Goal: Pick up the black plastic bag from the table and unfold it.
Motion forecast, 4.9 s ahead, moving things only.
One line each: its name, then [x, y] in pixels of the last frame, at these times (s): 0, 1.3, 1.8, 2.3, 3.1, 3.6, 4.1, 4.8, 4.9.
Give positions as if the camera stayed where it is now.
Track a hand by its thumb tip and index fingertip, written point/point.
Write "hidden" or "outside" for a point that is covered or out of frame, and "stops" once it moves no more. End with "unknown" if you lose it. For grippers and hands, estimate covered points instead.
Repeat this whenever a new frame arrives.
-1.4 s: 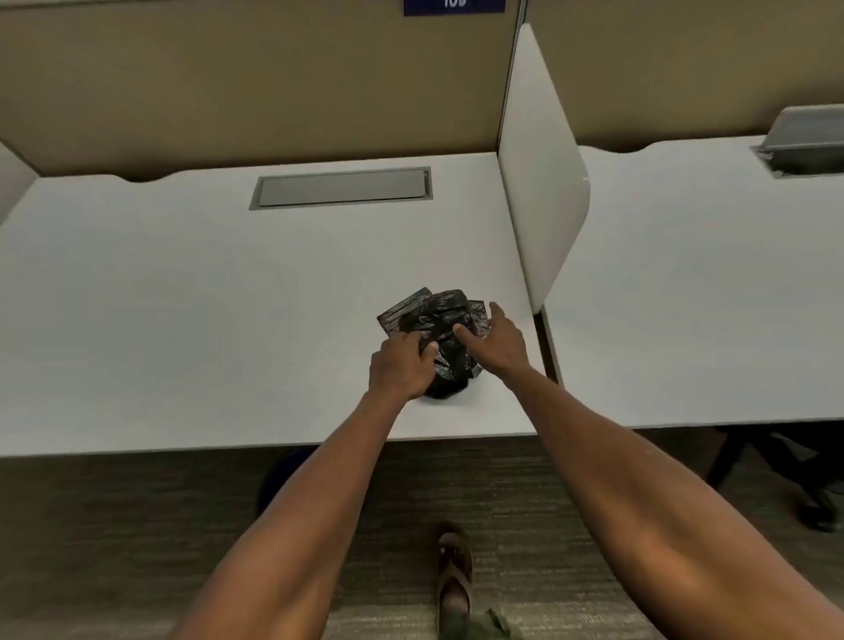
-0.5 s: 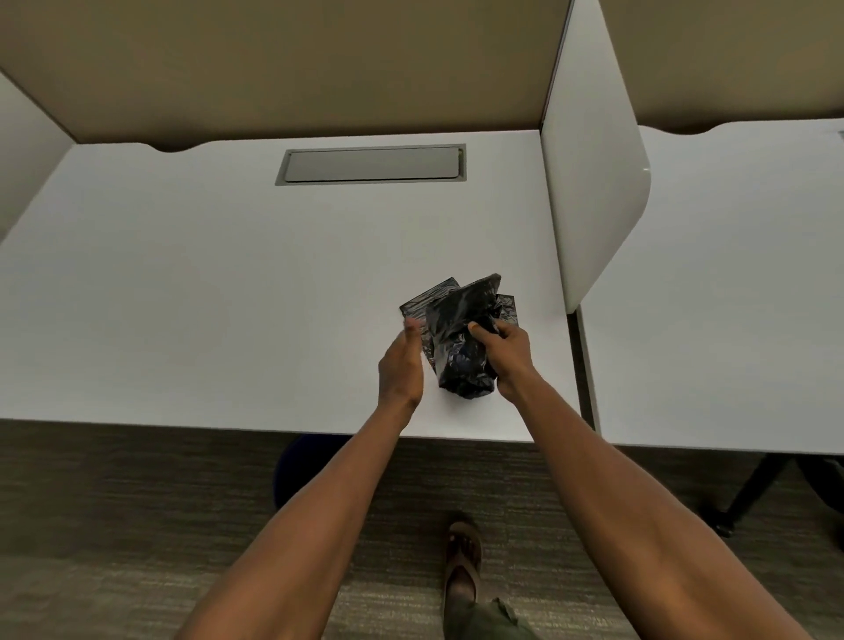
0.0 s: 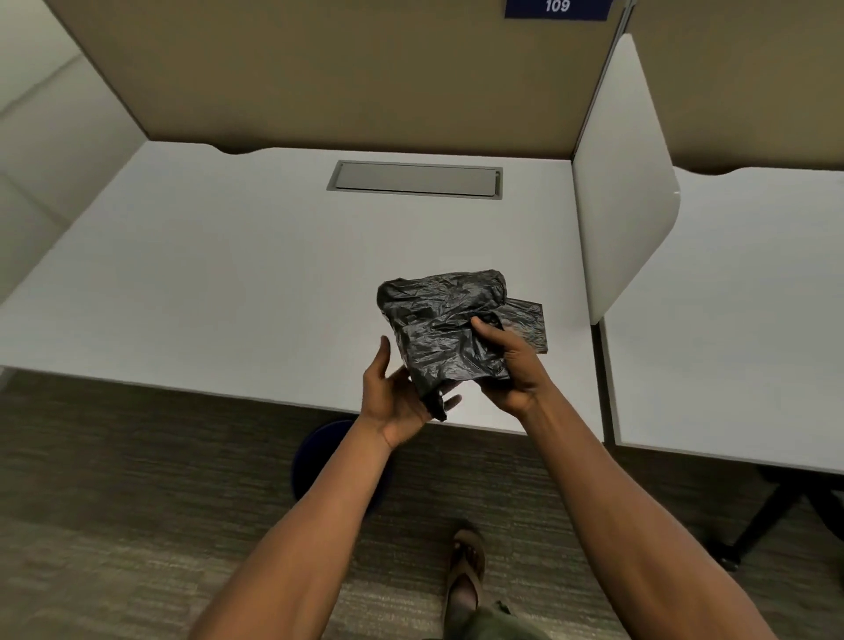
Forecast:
black plastic bag: [442, 330] [65, 588] [151, 607] outside outside outside outside [271, 606] [283, 607]
left hand: [389, 335]/[436, 349] [146, 612]/[187, 591] outside/[35, 622] outside outside outside outside [144, 619]/[157, 612] [175, 603]/[184, 599]
right hand: [465, 327]/[451, 320] outside [179, 607]/[196, 556] outside outside outside [201, 559]/[182, 546] [340, 549]/[322, 559] [332, 543]/[312, 553]

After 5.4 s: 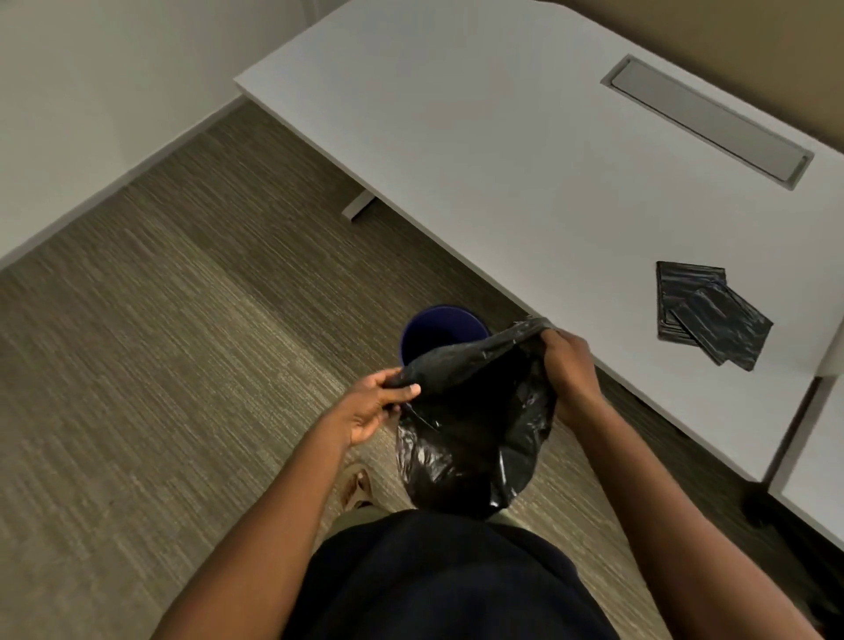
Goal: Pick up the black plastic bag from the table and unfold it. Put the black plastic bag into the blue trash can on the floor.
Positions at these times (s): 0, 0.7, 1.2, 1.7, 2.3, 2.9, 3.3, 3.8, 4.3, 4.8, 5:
black plastic bag: [475, 420] [418, 357] [448, 421] [463, 374] [446, 326] [436, 356] [441, 346] [450, 332] [445, 338] [443, 336] [443, 331]
left hand: [419, 397]/[414, 378] [390, 453]/[399, 429] [364, 363]/[375, 359] [400, 319]/[393, 342] [385, 315]/[399, 326] [397, 332]/[392, 349] [407, 314]/[404, 317] [412, 305]/[406, 306] [413, 310]/[406, 316] [404, 306]/[387, 307] [425, 330]/[421, 323]
right hand: [540, 331]/[518, 339] [479, 440]/[479, 421] [537, 370]/[530, 391] [554, 330]/[543, 363] [509, 345]/[495, 339] [481, 362]/[483, 367] [471, 337]/[474, 329] [486, 313]/[483, 309] [485, 321]/[475, 316] [488, 308]/[487, 314] [467, 327]/[474, 318]

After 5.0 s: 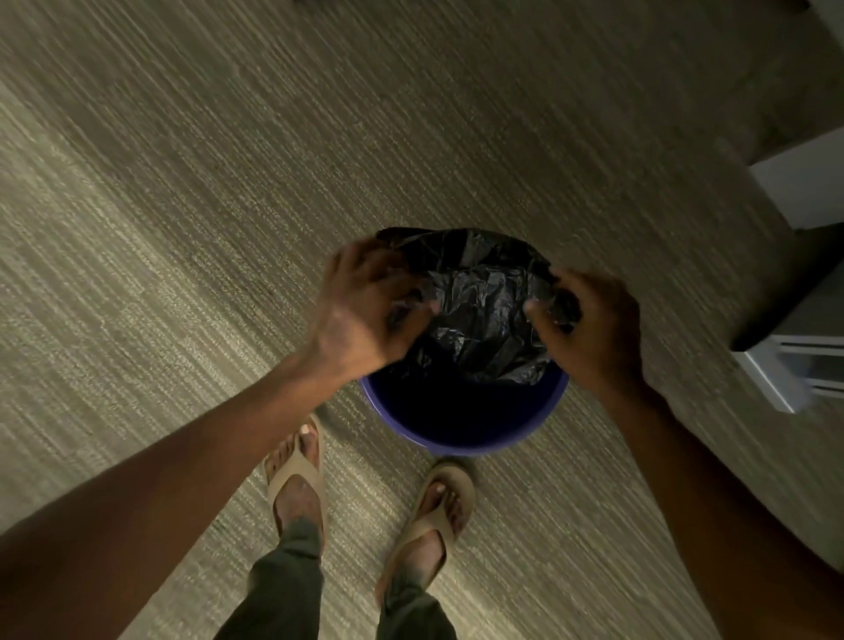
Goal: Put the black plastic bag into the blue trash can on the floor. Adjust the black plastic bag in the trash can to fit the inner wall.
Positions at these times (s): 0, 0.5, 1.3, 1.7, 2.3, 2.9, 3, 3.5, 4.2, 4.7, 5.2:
black plastic bag: [472, 306] [463, 319] [456, 336] [464, 335] [470, 336] [463, 340] [463, 339] [462, 336] [469, 329] stops
left hand: [429, 302]/[418, 278] [376, 383]/[393, 375] [361, 445]/[377, 435] [347, 372]/[354, 356] [382, 301]/[369, 289] [451, 273]/[431, 225] [448, 277]/[432, 225] [420, 368]/[445, 328] [430, 322]/[461, 275] [461, 323]/[488, 284] [439, 332]/[482, 280]
right hand: [534, 303]/[553, 280] [559, 410]/[556, 399] [543, 437]/[532, 429] [585, 399]/[576, 398] [596, 336]/[593, 334] [546, 291]/[557, 276] [551, 285]/[555, 284] [496, 365]/[501, 317] [449, 439]/[449, 420] [505, 371]/[497, 331] [427, 437]/[427, 420]

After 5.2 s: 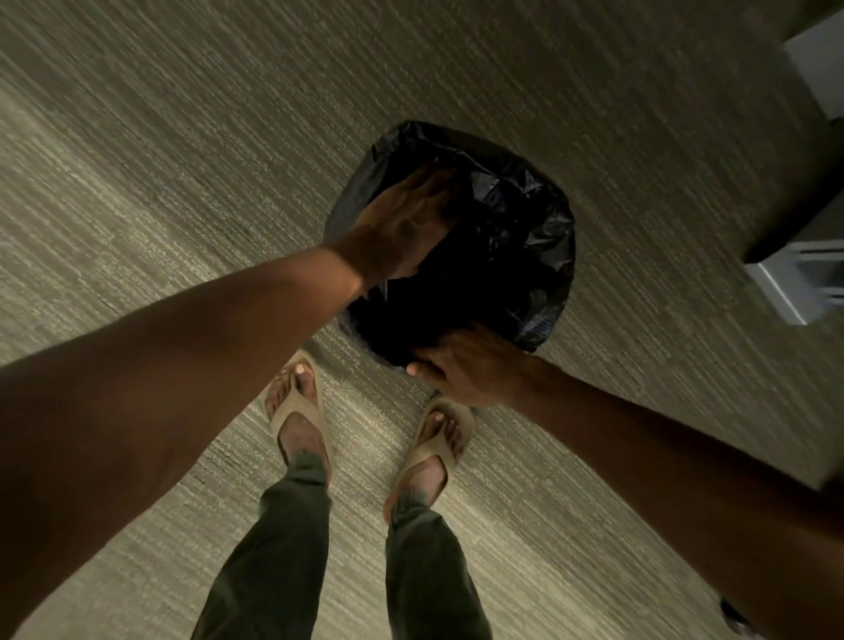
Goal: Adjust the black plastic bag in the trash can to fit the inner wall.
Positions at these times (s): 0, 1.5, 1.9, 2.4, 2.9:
black plastic bag: [455, 251] [447, 255] [447, 255] [411, 214] outside
blue round trash can: [454, 257] [454, 257] [447, 257] [406, 214] outside
left hand: [417, 256]/[461, 194] [352, 168]/[379, 196] [331, 289]/[326, 273] [302, 261]/[298, 251] [138, 76]/[137, 60]
right hand: [411, 365]/[412, 349] [563, 267]/[556, 261] [530, 335]/[522, 335] [489, 289]/[487, 272] [344, 57]/[338, 49]

